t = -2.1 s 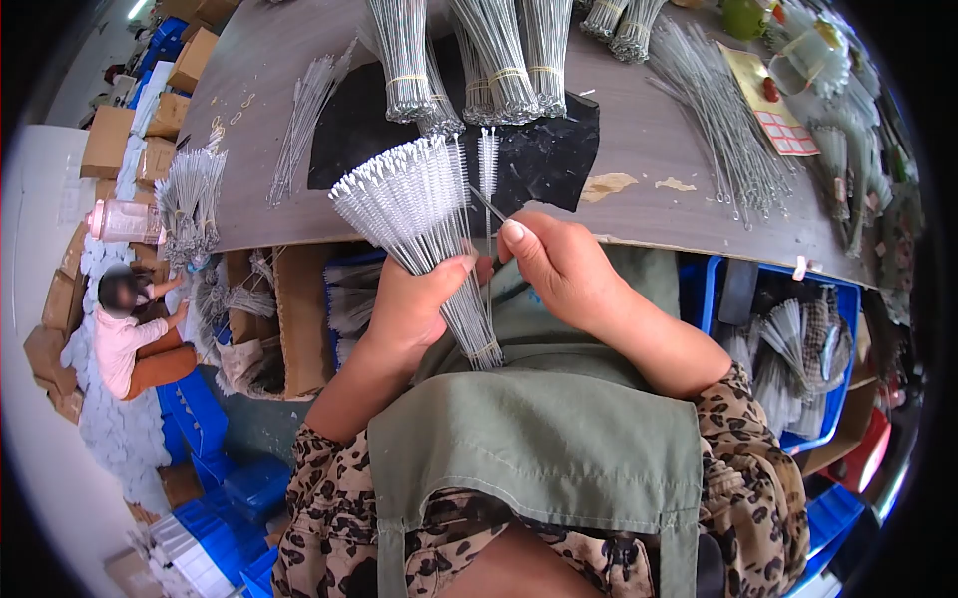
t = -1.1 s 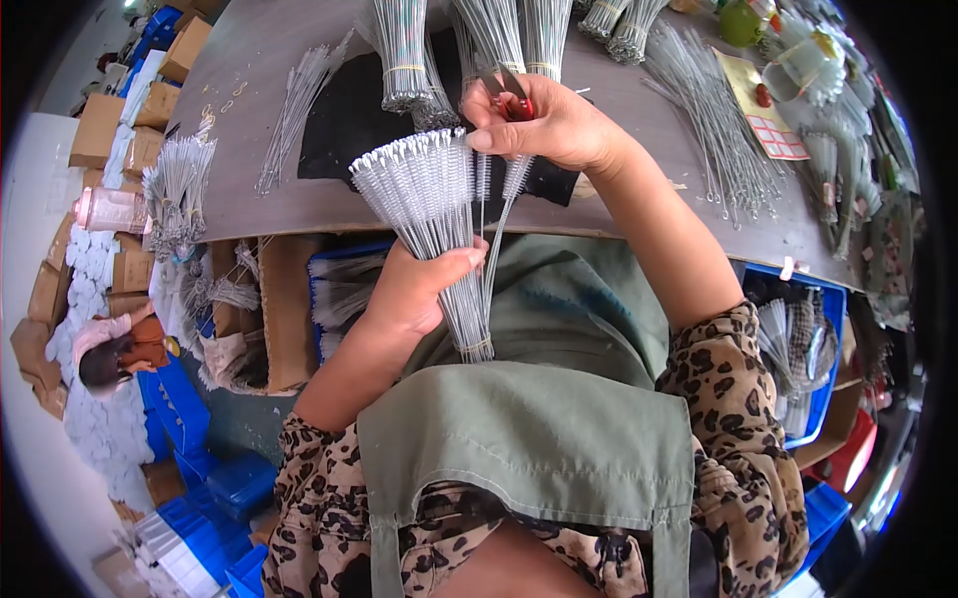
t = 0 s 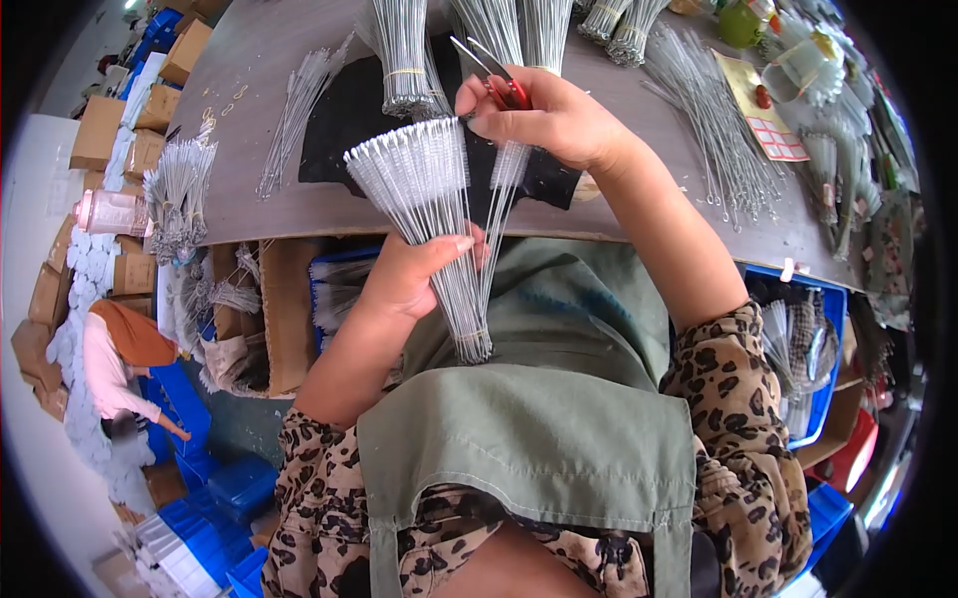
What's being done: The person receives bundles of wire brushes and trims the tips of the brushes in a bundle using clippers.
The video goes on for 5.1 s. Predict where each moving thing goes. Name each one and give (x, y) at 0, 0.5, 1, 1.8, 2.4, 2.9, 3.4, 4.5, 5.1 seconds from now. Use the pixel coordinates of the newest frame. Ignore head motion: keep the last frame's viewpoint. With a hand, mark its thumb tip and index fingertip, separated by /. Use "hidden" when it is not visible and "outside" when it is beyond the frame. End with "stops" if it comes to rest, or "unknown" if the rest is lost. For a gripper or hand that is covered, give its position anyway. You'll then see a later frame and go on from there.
bundle of white-bristled wire brushes: (440, 227) (454, 231) (450, 234) (448, 239) (455, 238) stops
red-handled clippers: (501, 81) (519, 101) (510, 103) (514, 109) (510, 94) (533, 205) (531, 206) (539, 208) (542, 209)
left hand: (464, 243)/(473, 229) (480, 252)/(483, 226) (481, 249)/(480, 231) (476, 254)/(475, 236) (483, 254)/(482, 233) stops
right hand: (474, 131)/(468, 114) (485, 147)/(484, 129) (481, 154)/(495, 141) (493, 153)/(484, 139) (486, 116)/(484, 125) (543, 217)/(541, 225) (538, 216)/(539, 231) (548, 222)/(549, 229) (553, 218)/(552, 237)

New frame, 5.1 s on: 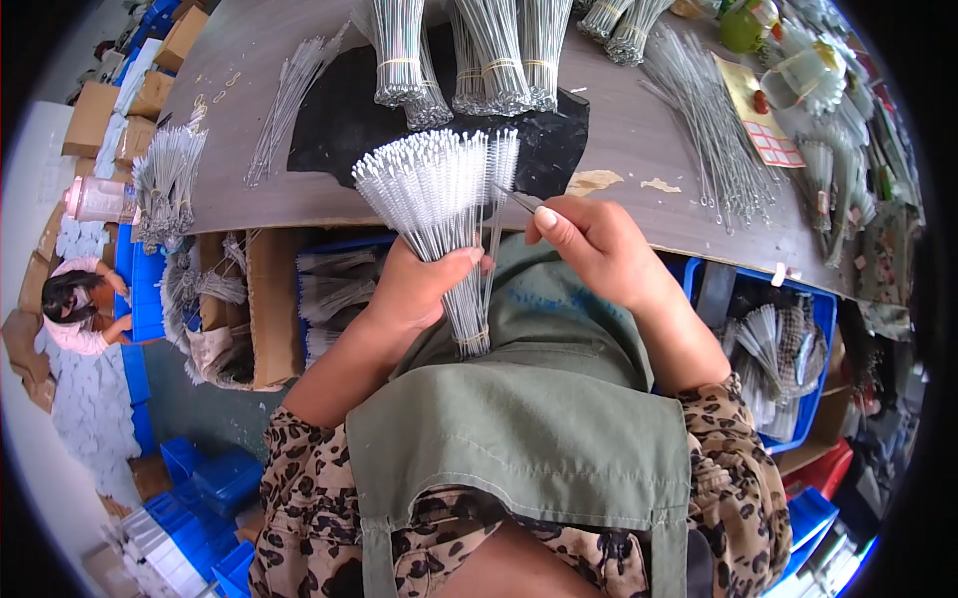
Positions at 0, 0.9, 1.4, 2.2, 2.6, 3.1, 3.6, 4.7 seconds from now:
red-handled clippers: (530, 205) (528, 216) (520, 53) (495, 94) (511, 101) (504, 95) (511, 105) (508, 107)
left hand: (475, 254)/(475, 231) (476, 256)/(475, 223) (484, 252)/(490, 217) (475, 256)/(476, 227) (481, 247)/(481, 226) (475, 248)/(477, 232) (467, 247)/(470, 229) (467, 249)/(467, 234)
right hand: (541, 215)/(540, 234) (541, 215)/(540, 254) (514, 84)/(508, 74) (476, 146)/(482, 122) (496, 149)/(522, 134) (478, 144)/(477, 125) (485, 147)/(481, 131) (488, 148)/(466, 131)

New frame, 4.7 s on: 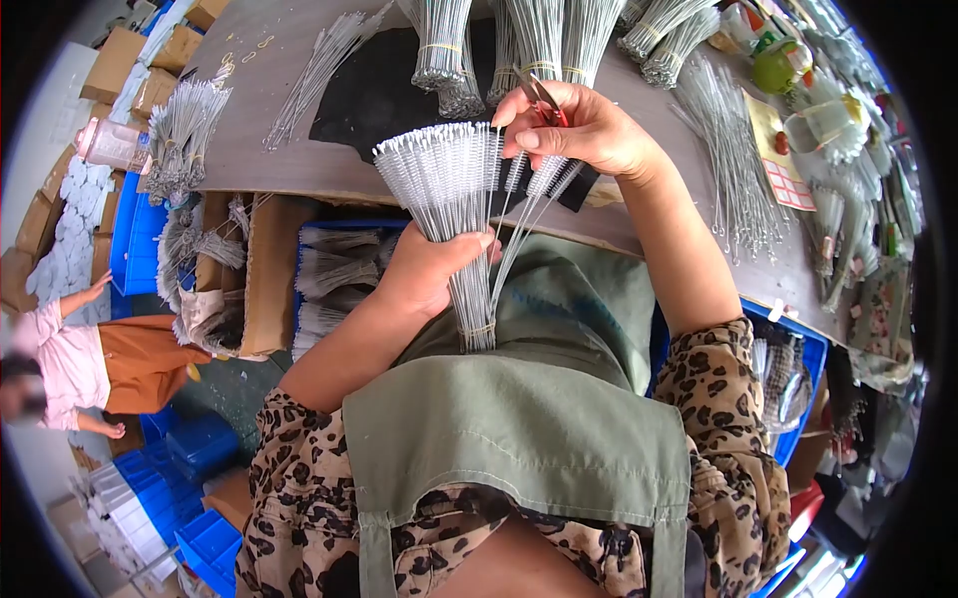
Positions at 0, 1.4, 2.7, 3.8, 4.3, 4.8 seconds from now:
bundle of white-bristled wire brushes: (458, 224) (479, 219) (483, 217) (476, 210) stops
red-handled clippers: (548, 108) (532, 63) (606, 163) (641, 204) (612, 208) (614, 206)
left hand: (485, 240)/(485, 225) (490, 255)/(494, 208) (488, 254)/(494, 212) (491, 257)/(502, 219) (491, 256)/(501, 222) (490, 258)/(502, 213)
right hand: (523, 143)/(503, 124) (511, 77)/(511, 117) (570, 187)/(574, 192) (655, 189)/(613, 234) (628, 201)/(596, 240) unknown

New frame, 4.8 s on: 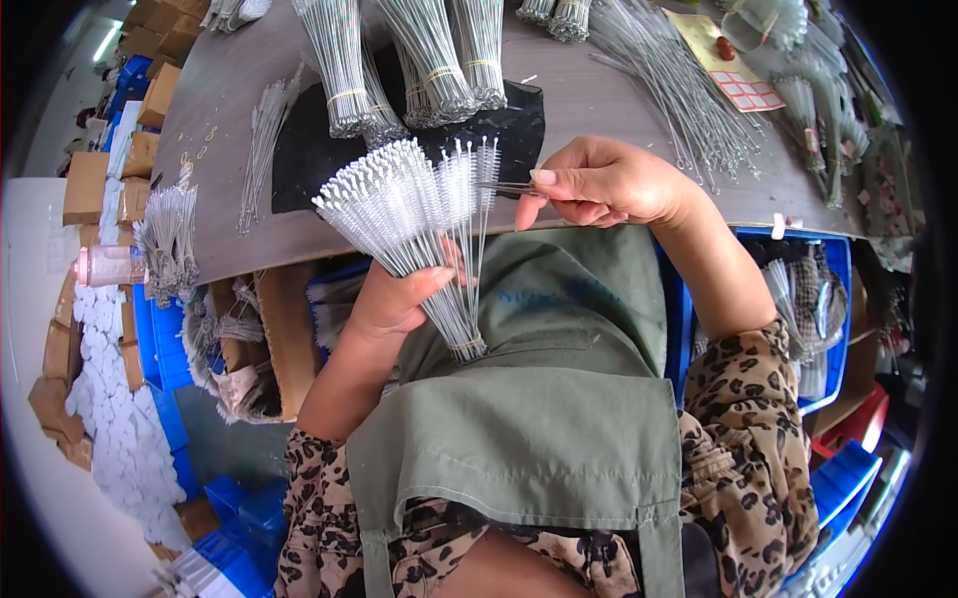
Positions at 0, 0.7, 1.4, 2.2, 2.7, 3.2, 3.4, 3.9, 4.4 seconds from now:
red-handled clippers: (534, 187) (534, 183) (456, 104) (477, 118) (547, 199) (507, 227) (508, 227) (506, 229) (501, 220)
left hand: (444, 276)/(444, 229) (447, 274)/(448, 230) (444, 260)/(443, 242) (450, 262)/(452, 237) (447, 254)/(442, 228) (452, 259)/(440, 236) (453, 260)/(441, 236) (446, 260)/(442, 242) (453, 263)/(442, 236)

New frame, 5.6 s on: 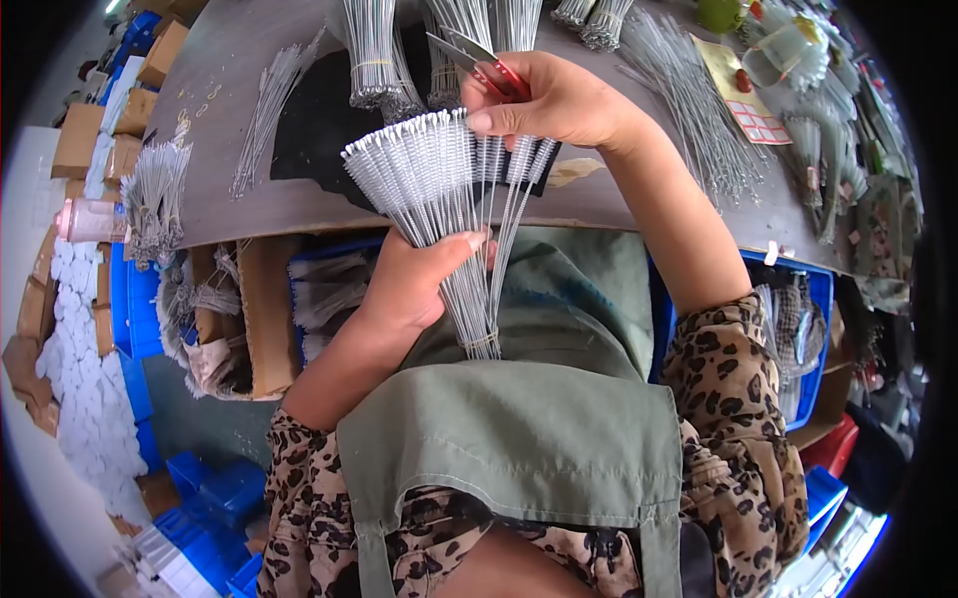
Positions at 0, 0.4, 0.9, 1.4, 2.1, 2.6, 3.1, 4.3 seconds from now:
bundle of white-bristled wire brushes: (443, 221) (451, 218) (446, 215) (437, 211) (437, 215) (436, 215) (442, 217) (430, 197)
red-handled clippers: (491, 70) (500, 75) (514, 72) (514, 116) (545, 114) (520, 146) (511, 113) (556, 209)
left hand: (475, 239)/(482, 219) (476, 233)/(483, 212) (473, 232)/(474, 210) (474, 226)/(469, 205) (474, 231)/(474, 214) (473, 231)/(472, 214) (468, 235)/(468, 204) (464, 230)/(453, 195)
right hand: (470, 125)/(483, 117) (492, 127)/(468, 104) (490, 127)/(479, 106) (505, 153)/(490, 114) (517, 161)/(507, 130) (510, 172)/(502, 144) (490, 127)/(494, 121) (577, 193)/(554, 257)

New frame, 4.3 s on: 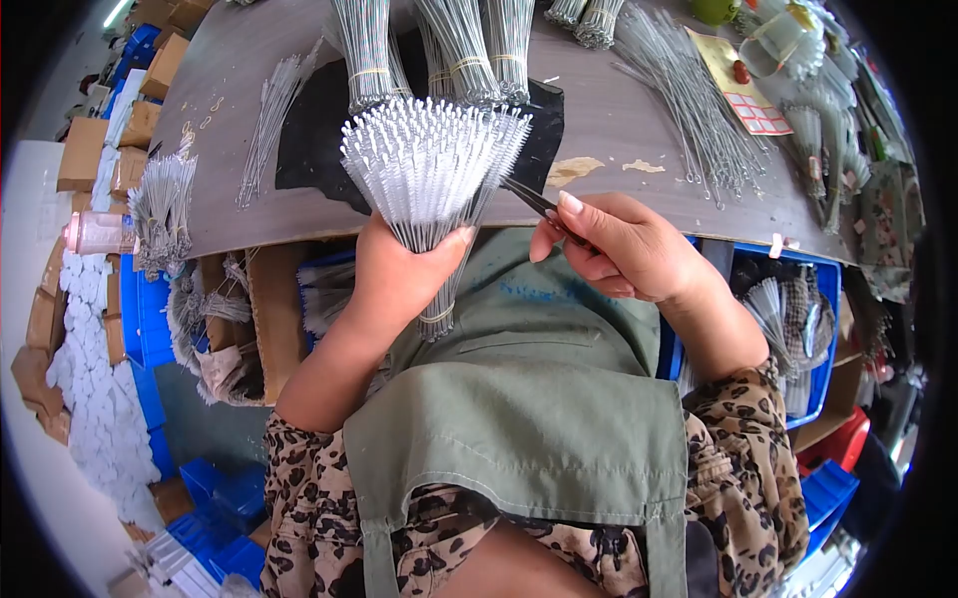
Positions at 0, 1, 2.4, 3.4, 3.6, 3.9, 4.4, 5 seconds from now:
bundle of white-bristled wire brushes: (428, 203) (429, 203) (447, 220) (445, 210) (479, 208) (572, 224) (597, 230) (558, 169)
red-handled clippers: (549, 211) (540, 200) (522, 82) (549, 99) (568, 103) (703, 159) (731, 169) (693, 104)
left hand: (463, 234)/(451, 200) (466, 235)/(454, 202) (476, 235)/(479, 208) (474, 233)/(476, 208) (479, 213)/(484, 193) (569, 234)/(575, 218) (589, 245)/(595, 226) (541, 198)/(549, 178)
right hand: (569, 194)/(550, 259) (553, 207)/(551, 233) (484, 122)/(483, 108) (502, 129)/(494, 117) (533, 132)/(527, 116) (660, 182)/(662, 173) (686, 189)/(692, 181) (659, 117)/(658, 114)

